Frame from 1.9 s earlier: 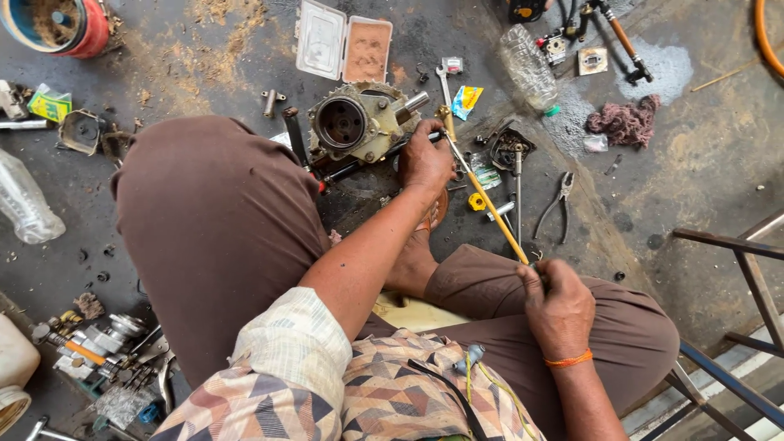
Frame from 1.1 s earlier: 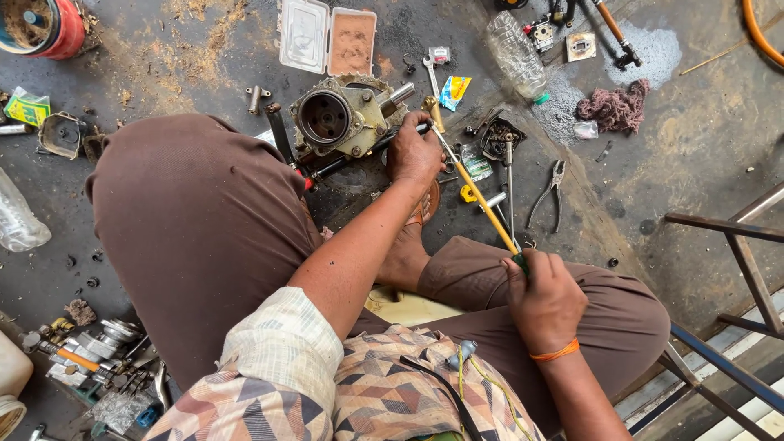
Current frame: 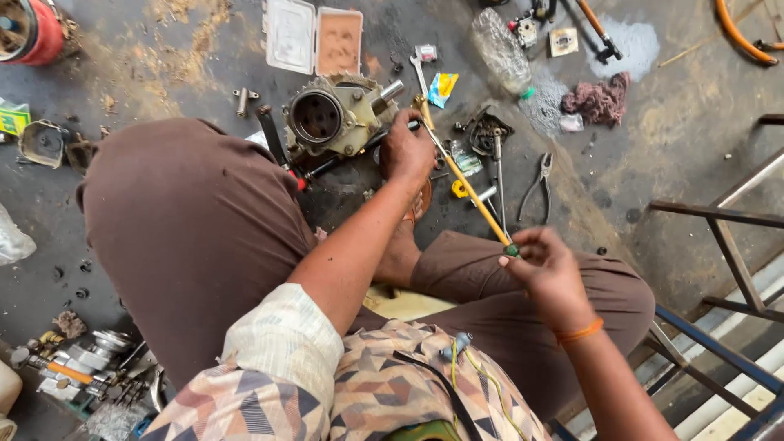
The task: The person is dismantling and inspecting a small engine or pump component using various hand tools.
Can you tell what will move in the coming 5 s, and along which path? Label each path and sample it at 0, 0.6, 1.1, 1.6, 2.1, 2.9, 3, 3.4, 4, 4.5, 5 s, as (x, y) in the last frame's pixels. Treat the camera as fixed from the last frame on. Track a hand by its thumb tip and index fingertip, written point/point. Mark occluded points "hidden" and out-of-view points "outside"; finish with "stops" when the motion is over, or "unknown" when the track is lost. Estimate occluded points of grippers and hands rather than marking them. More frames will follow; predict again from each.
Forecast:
long yellow screwdriver with green handle: (481, 207) (487, 203) (485, 197) (494, 204) (529, 151) (518, 141) stops
bare steel pliers: (540, 185) (540, 185) (540, 185) (540, 185) (540, 185) (537, 168) (539, 167) (548, 154) (463, 151) (458, 147) (458, 155)
metal pump assembly with black hoses: (336, 120) (338, 128) (341, 129) (336, 125) (332, 128) (331, 132) (336, 129) (342, 130) (350, 139) (366, 141) (366, 139)
left hand: (424, 132)/(423, 126) (425, 134)/(423, 124) (425, 136)/(419, 125) (423, 132)/(416, 121) (425, 134)/(410, 107) (429, 124)/(417, 112) (430, 119)/(419, 104) (433, 122)/(426, 111) (430, 133)/(427, 120) (436, 137)/(432, 124) (439, 140)/(433, 125)
right hand: (503, 259)/(502, 256) (517, 254)/(519, 228) (535, 266)/(514, 224) (525, 239)/(510, 230) (510, 181)/(523, 177) (526, 186)/(535, 189) (526, 184)/(537, 188) (543, 151)/(537, 168) (486, 190)/(484, 164) (480, 183)/(485, 157) (476, 184)/(481, 177)

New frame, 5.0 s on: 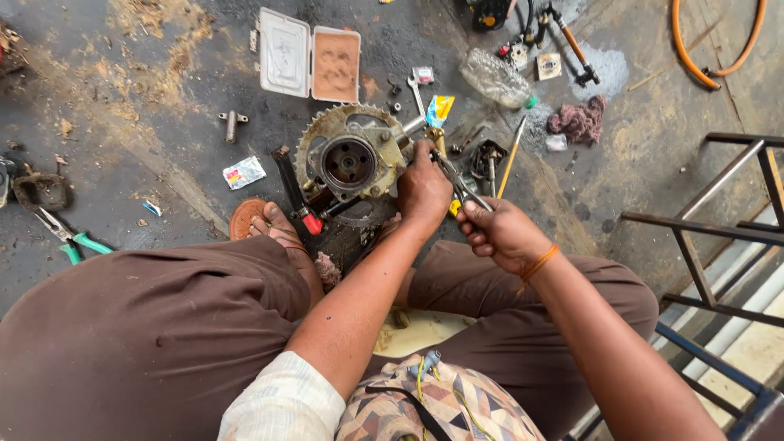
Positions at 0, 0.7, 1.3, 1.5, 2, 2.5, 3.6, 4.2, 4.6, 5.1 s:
right hand: (476, 215)/(481, 207) (483, 218)/(488, 195) (488, 224)/(485, 199) (485, 219)/(486, 206) (488, 217)/(485, 204) (492, 224)/(490, 189) (484, 224)/(488, 197) (489, 218)/(491, 190) (490, 213)/(488, 200) (491, 220)/(490, 201)

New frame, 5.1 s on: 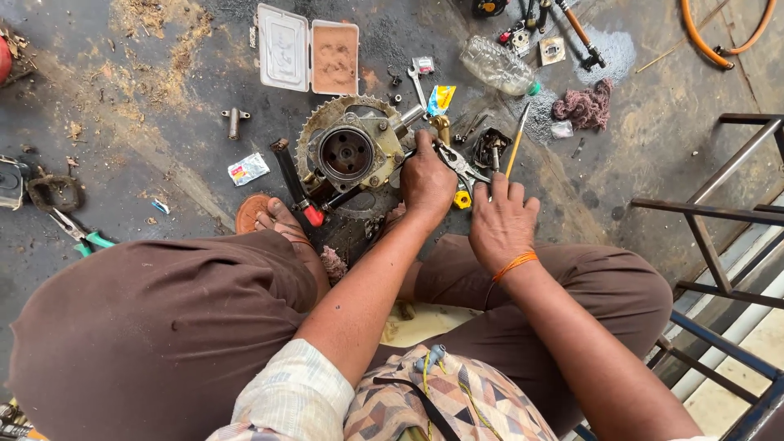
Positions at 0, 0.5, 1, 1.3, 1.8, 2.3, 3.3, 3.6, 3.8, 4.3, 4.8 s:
metal pump assembly with black hoses: (356, 151) (357, 147) (357, 145) (357, 146) (359, 135) (358, 130) (359, 144) stops
right hand: (485, 209)/(484, 190) (485, 203)/(487, 189) (459, 209)/(459, 201) (483, 207)/(483, 187) (469, 209)/(468, 203) (473, 216)/(464, 211) (489, 206)/(486, 188) (466, 206)/(471, 194) (457, 208)/(461, 208) (483, 205)/(484, 190) (456, 209)/(455, 207)

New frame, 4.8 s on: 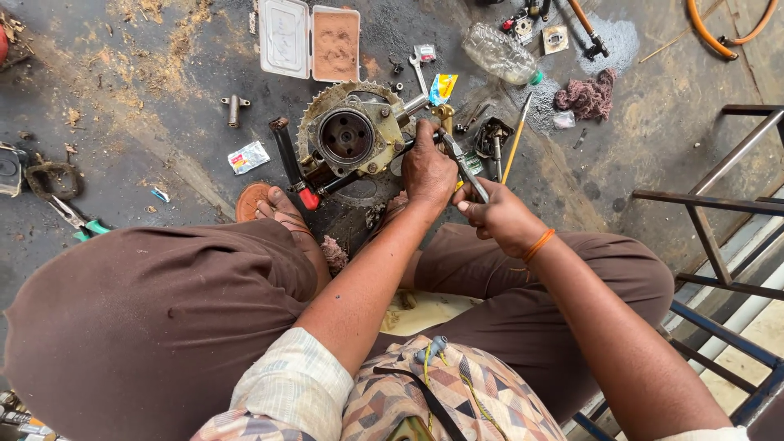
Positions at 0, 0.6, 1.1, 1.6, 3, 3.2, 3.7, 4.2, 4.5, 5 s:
bare steel pliers: (464, 168) (467, 164) (464, 171) (459, 159) (460, 168) (462, 165) (452, 166) (453, 203) (488, 183) (515, 164)
metal pump assembly with black hoses: (356, 136) (356, 140) (351, 138) (350, 139) (351, 130) (352, 129) (346, 127) (342, 136) (366, 116) (366, 116)
left hand: (443, 147)/(437, 125) (433, 138)/(436, 125) (412, 118)/(432, 124) (415, 117)/(434, 122) (424, 120)/(438, 125) (428, 118)/(442, 124) (424, 118)/(436, 123) (417, 128)/(429, 130) (472, 113)/(447, 104) (416, 89)/(357, 34)
right hand: (459, 205)/(459, 202) (477, 202)/(481, 176) (461, 205)/(465, 185) (468, 198)/(467, 169) (455, 198)/(455, 195) (459, 195)/(457, 192) (459, 191)/(450, 187) (466, 201)/(444, 196) (508, 152)/(496, 152) (483, 113)/(494, 109)

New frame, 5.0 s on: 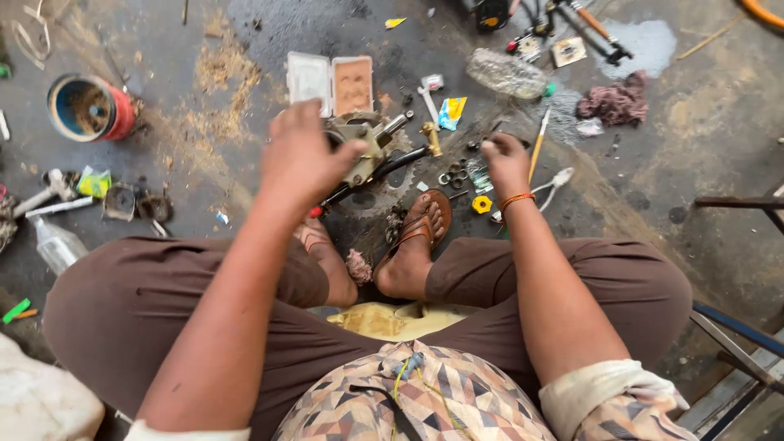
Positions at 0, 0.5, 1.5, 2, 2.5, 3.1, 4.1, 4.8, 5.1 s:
metal pump assembly with black hoses: (361, 153) (352, 147) (352, 156) (343, 167) stops
small pinkish cleaning rag: (358, 266) (358, 266) (358, 266) (358, 266) (358, 266) hidden (422, 246) (437, 267) (380, 183)
left hand: (358, 136)/(312, 102) (363, 169)/(319, 115) (371, 215)/(372, 173) (317, 167)/(281, 108) unknown
right hand: (491, 142)/(507, 136) (421, 154)/(421, 142) (442, 174)/(439, 145) (489, 227)/(500, 199) (395, 268)/(390, 249) (349, 286)/(356, 270) (478, 198)/(409, 131) (456, 177)/(388, 102) (401, 209)/(363, 160)

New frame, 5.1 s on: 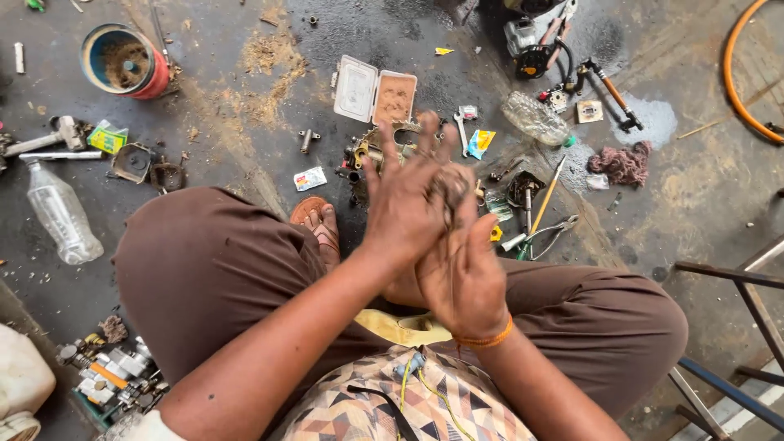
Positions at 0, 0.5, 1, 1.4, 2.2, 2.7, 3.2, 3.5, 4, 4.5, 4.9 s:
metal pump assembly with black hoses: (371, 156) (371, 156) (384, 163) (388, 171) (381, 176) (399, 172) (403, 170) (402, 173) (407, 173) stops
small pinkish cleaning rag: (448, 189) (468, 160) (413, 151) (409, 151) (437, 174) (453, 187) (442, 173) (433, 182) (427, 231) (448, 188) (448, 191)
left hand: (457, 184)/(469, 129) (435, 172)/(412, 115) (385, 189)/(338, 135) (400, 211)/(347, 145) (395, 204)/(348, 139) (401, 203)/(352, 138) (402, 206)/(357, 133) stops
right hand: (507, 206)/(463, 160) (475, 169)/(470, 152) (406, 158)/(407, 149) (423, 156)/(410, 146) (408, 192)/(389, 166) (467, 194)/(450, 179) (445, 178)/(447, 169) (440, 182)/(442, 163) (434, 234)/(435, 227) (448, 197)/(454, 176) (445, 200)/(454, 185)

